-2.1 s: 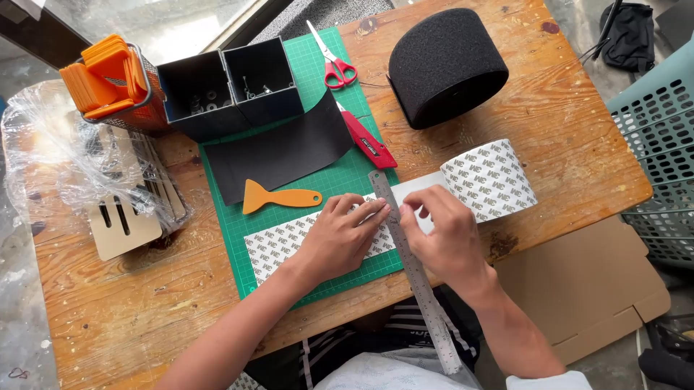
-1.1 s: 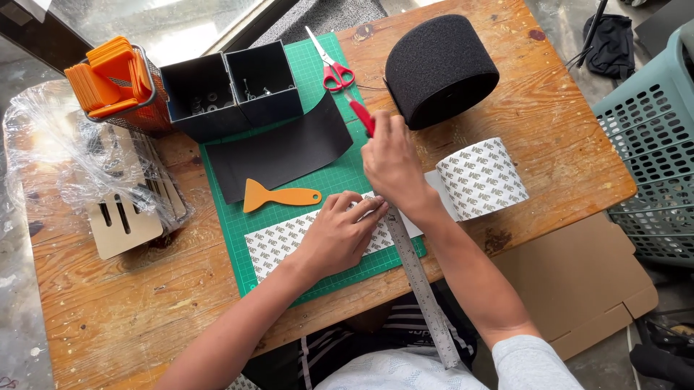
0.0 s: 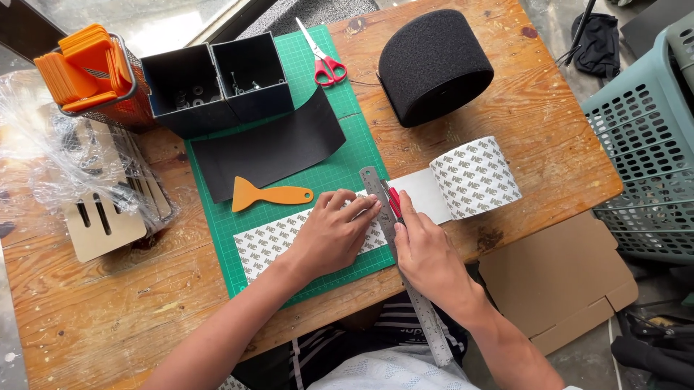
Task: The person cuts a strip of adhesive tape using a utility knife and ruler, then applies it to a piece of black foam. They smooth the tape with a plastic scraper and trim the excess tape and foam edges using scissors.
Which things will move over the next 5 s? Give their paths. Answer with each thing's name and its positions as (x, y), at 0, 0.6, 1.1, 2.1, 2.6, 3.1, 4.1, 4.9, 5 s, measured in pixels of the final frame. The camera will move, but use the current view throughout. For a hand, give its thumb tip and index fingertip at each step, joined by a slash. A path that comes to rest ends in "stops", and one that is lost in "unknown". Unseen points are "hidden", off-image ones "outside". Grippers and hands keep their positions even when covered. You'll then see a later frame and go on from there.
red utility knife: (396, 206) (404, 237) (421, 245) (376, 129) stops
metal ruler: (403, 265) (403, 265) (403, 265) (400, 258) (406, 173) (368, 99) (387, 103) stops
roll of white 3M tape: (475, 177) (475, 177) (475, 177) (475, 177) (475, 177) (475, 177) (480, 190) (435, 231) (436, 224)
left hand: (363, 224)/(379, 211) (367, 224)/(377, 207) (370, 229)/(379, 211) (368, 230)/(376, 211) (367, 228)/(361, 206) (361, 227)/(366, 202) stops
right hand: (400, 225)/(400, 191) (405, 276)/(412, 231) (421, 267)/(418, 225) (401, 322)/(425, 272) (427, 250)/(438, 210) (385, 147)/(382, 136) (463, 214)/(520, 174) (416, 249)/(460, 183) (418, 245)/(451, 172)

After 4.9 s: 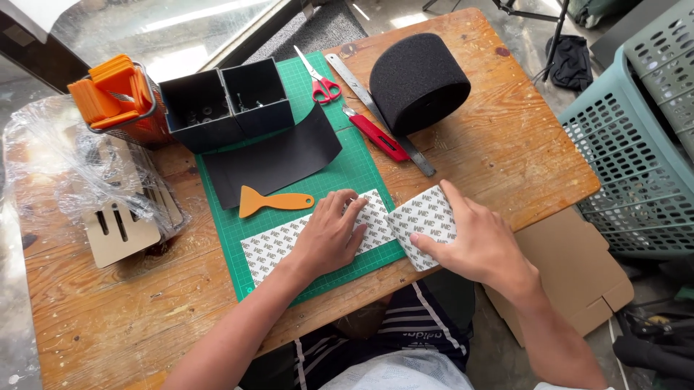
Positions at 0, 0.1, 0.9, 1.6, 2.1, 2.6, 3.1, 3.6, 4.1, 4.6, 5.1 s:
roll of white 3M tape: (427, 225) (427, 216) (367, 29) (365, 44) stops
strip of white 3M tape: (297, 238) (297, 238) (297, 238) (297, 238) (297, 238) (295, 251) (244, 241) stops
left hand: (360, 226)/(365, 203) (361, 226)/(364, 205) (360, 220)/(357, 206) (359, 225)/(358, 211) (363, 225)/(362, 200) (342, 239)/(350, 195) (314, 196)/(308, 191) (310, 195)/(305, 190) (312, 198)/(311, 195) (311, 192)/(308, 178) (327, 221)/(316, 239)
right hand: (410, 238)/(447, 180) (411, 232)/(437, 168) (347, 37)/(381, 2) (345, 19)/outside (376, 229)/(377, 194) (362, 217)/(363, 207) (335, 213)/(333, 213) (338, 224)/(338, 225) (340, 230)/(341, 231) (336, 224)/(338, 224) (331, 227)/(336, 227)

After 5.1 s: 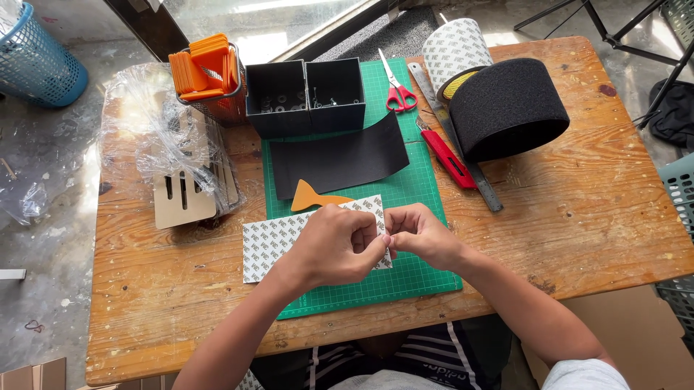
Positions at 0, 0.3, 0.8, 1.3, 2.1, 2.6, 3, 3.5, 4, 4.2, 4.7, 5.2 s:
strip of white 3M tape: (296, 238) (295, 239) (295, 237) (364, 248) (309, 282) (297, 280) (216, 285) stops
black foam sheet: (339, 159) (339, 159) (339, 159) (339, 159) (339, 159) (339, 159) (339, 159) (338, 159) (335, 174) (382, 235) (409, 315) (400, 265)
left hand: (383, 239)/(367, 255) (380, 242)/(370, 255) (372, 241)/(371, 255) (350, 248)/(342, 260) (231, 320)/(225, 308) (280, 304)/(282, 286) (284, 300)/(291, 280) (283, 298)/(288, 283) (281, 281)/(255, 244) (278, 297)/(239, 224) (322, 286)/(350, 249) (302, 280)/(290, 294)
right hand: (382, 244)/(386, 244) (380, 244)/(383, 246) (381, 242)/(383, 246) (403, 243)/(405, 251) (453, 258)/(464, 263) (459, 241)/(485, 250) (421, 178)/(421, 147) (399, 139)/(379, 138) (419, 169)/(416, 163) (463, 232)/(451, 222) (489, 278)/(479, 273) (483, 250)/(471, 238)

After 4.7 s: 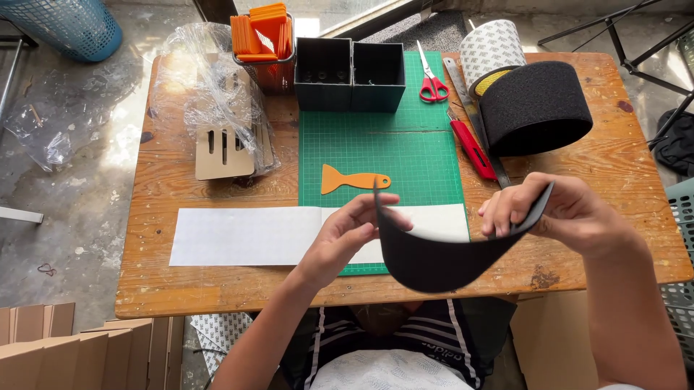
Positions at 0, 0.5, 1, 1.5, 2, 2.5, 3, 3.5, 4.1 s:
black foam sheet: (445, 263) (428, 231) (423, 230) (414, 237) (410, 238) (407, 238) stops
left hand: (373, 226)/(397, 201) (343, 229)/(333, 239) (335, 231)/(334, 240) (312, 236)/(317, 232) (303, 232)/(318, 218) (305, 230)/(320, 213) stops
right hand: (530, 225)/(520, 223) (506, 224)/(497, 214) (497, 225)/(489, 224) (476, 229)/(475, 239) (470, 228)/(470, 235) (464, 228)/(465, 236) (462, 228)/(467, 237) (462, 228)/(466, 237) (462, 227)/(457, 225)

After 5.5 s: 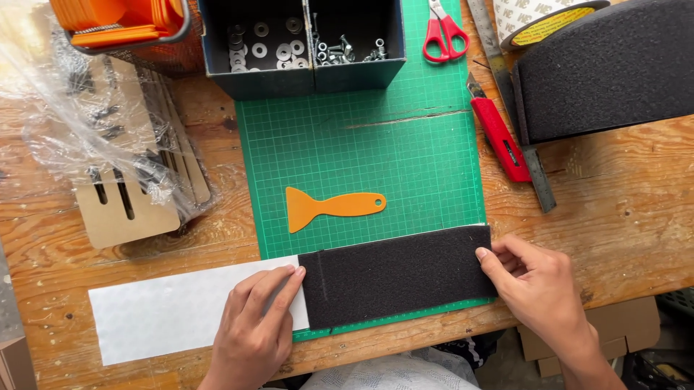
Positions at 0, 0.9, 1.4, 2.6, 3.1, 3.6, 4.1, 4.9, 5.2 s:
strip of white 3M tape: (201, 308) (201, 308) (201, 308) (295, 300) (248, 293) stops
black foam sheet: (397, 276) (393, 275) (391, 283) (384, 249) (386, 228) (387, 211) stops
orange plastic scraper: (331, 206) (331, 206) (331, 206) (331, 206) (322, 203) (468, 267) (451, 251) (288, 270) (253, 280)
left hand: (282, 297)/(300, 271) (283, 299)/(302, 272) (284, 308)/(304, 281) (170, 377)/(168, 350) (342, 352)/(319, 299) (481, 373)/(479, 332) (507, 377)/(477, 312) outside/(470, 325) outside/(468, 334)
right hand: (481, 254)/(487, 263) (477, 254)/(497, 269) (484, 262)/(468, 243) (453, 275)/(471, 249) (341, 225)/(350, 210) (487, 291)/(464, 279) (463, 273)/(450, 267) (300, 289)/(287, 291) (259, 293)/(250, 291)

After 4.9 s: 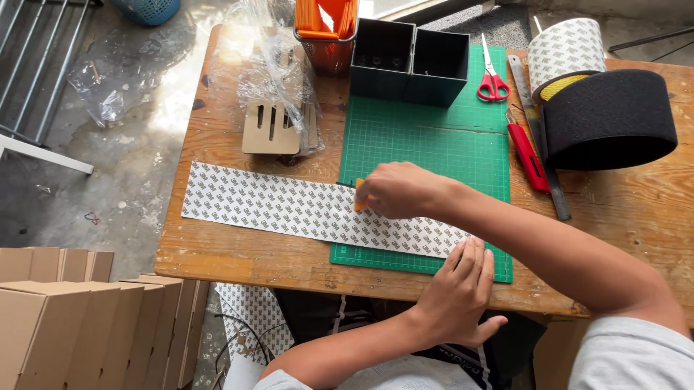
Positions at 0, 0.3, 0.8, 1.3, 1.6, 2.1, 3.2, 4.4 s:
orange plastic scraper: (361, 196) (334, 198) (494, 218) (517, 248) (503, 244) (422, 222) (460, 237) (426, 239)
left hand: (505, 320)/(490, 252) (503, 317)/(488, 255) (539, 322)/(530, 270) (537, 333)/(543, 285) (544, 333)/(533, 279) (531, 336)/(523, 287) (511, 326)/(512, 280) (508, 331)/(502, 302)
right hand: (371, 201)/(358, 207) (341, 200)/(332, 201) (500, 230)/(492, 229) (523, 263)/(520, 259) (508, 256)/(505, 257) (434, 229)/(423, 234) (467, 251)/(461, 246) (447, 252)/(432, 252)

